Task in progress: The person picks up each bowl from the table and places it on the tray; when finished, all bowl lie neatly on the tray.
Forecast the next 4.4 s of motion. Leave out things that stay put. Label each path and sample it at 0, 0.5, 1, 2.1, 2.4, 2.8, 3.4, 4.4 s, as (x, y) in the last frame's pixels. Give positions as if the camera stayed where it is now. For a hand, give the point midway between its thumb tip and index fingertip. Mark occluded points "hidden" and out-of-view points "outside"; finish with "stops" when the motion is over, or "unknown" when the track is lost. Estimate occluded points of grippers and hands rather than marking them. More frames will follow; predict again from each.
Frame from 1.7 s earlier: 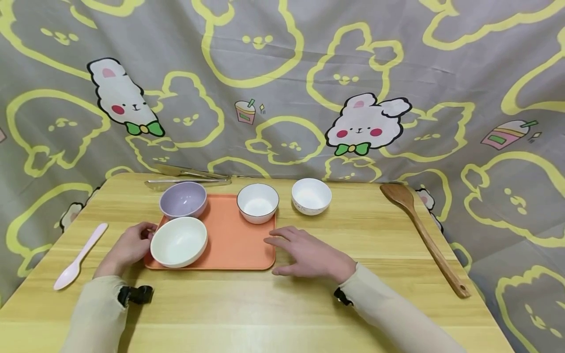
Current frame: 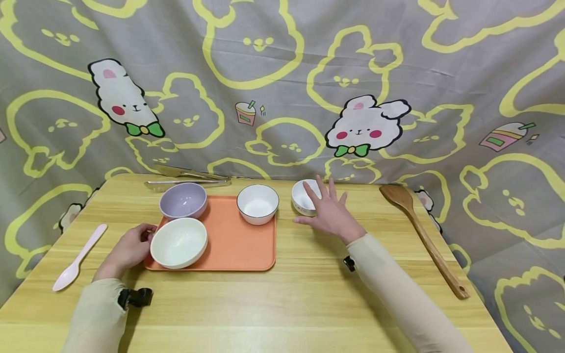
small plain white bowl: (311, 198) (311, 198) (311, 197) (319, 208) (321, 215) (322, 219) (316, 231) (296, 246)
right hand: (300, 201) (293, 195) (294, 195) (304, 209) (306, 215) (306, 221) (301, 238) (280, 257)

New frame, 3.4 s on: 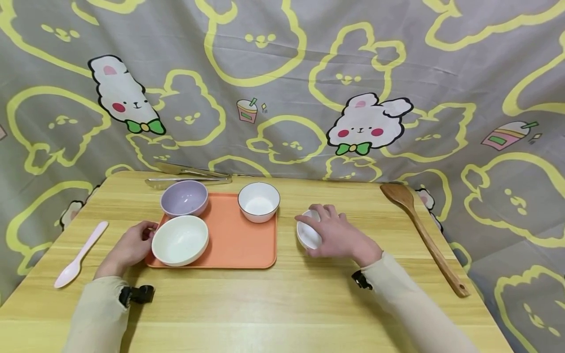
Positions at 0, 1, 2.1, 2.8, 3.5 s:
small plain white bowl: (317, 229) (297, 244) (260, 241) (254, 243) hidden
right hand: (302, 237) (281, 255) (244, 253) (237, 255) unknown

